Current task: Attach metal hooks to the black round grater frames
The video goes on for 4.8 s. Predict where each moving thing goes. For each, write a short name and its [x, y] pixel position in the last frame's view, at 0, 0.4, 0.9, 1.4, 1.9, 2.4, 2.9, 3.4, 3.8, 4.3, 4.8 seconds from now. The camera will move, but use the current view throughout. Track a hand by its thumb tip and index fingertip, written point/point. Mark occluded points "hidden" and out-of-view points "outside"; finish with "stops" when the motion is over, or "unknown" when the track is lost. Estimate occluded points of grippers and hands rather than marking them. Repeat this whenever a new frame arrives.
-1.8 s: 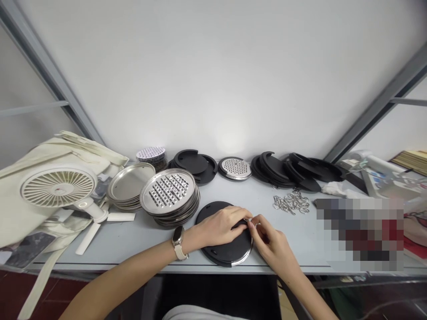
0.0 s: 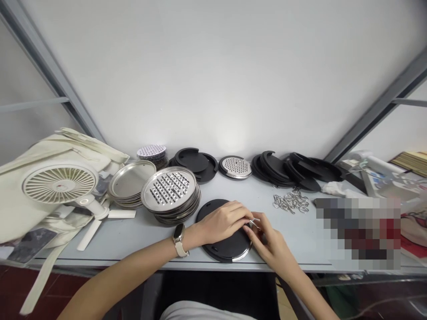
small metal hook with ring: [254, 222] [254, 223] [256, 227] [250, 220] [249, 217] stops
left hand: [249, 221]/[254, 222] [247, 219]/[255, 221] [249, 223]/[258, 225] [245, 215]/[248, 219] [245, 224]/[252, 219] [247, 223]/[253, 220] [247, 223]/[256, 218] [247, 225]/[255, 209] [246, 224]/[255, 214] [247, 224]/[252, 221] [247, 224]/[253, 219]
right hand: [248, 228]/[248, 220] [252, 227]/[254, 234] [250, 229]/[249, 229] [253, 225]/[258, 237] [249, 222]/[251, 229] stops

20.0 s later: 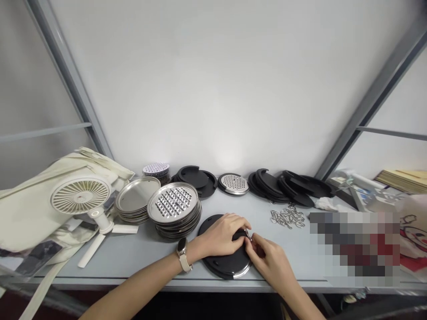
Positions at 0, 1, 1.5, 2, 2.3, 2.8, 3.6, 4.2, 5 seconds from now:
right hand: [246, 240]/[256, 253] [249, 238]/[257, 252] [251, 237]/[253, 249] [252, 236]/[254, 247] [251, 235]/[254, 248] [250, 236]/[252, 247] [251, 236]/[254, 247] [251, 235]/[253, 245] [249, 238]/[254, 249]

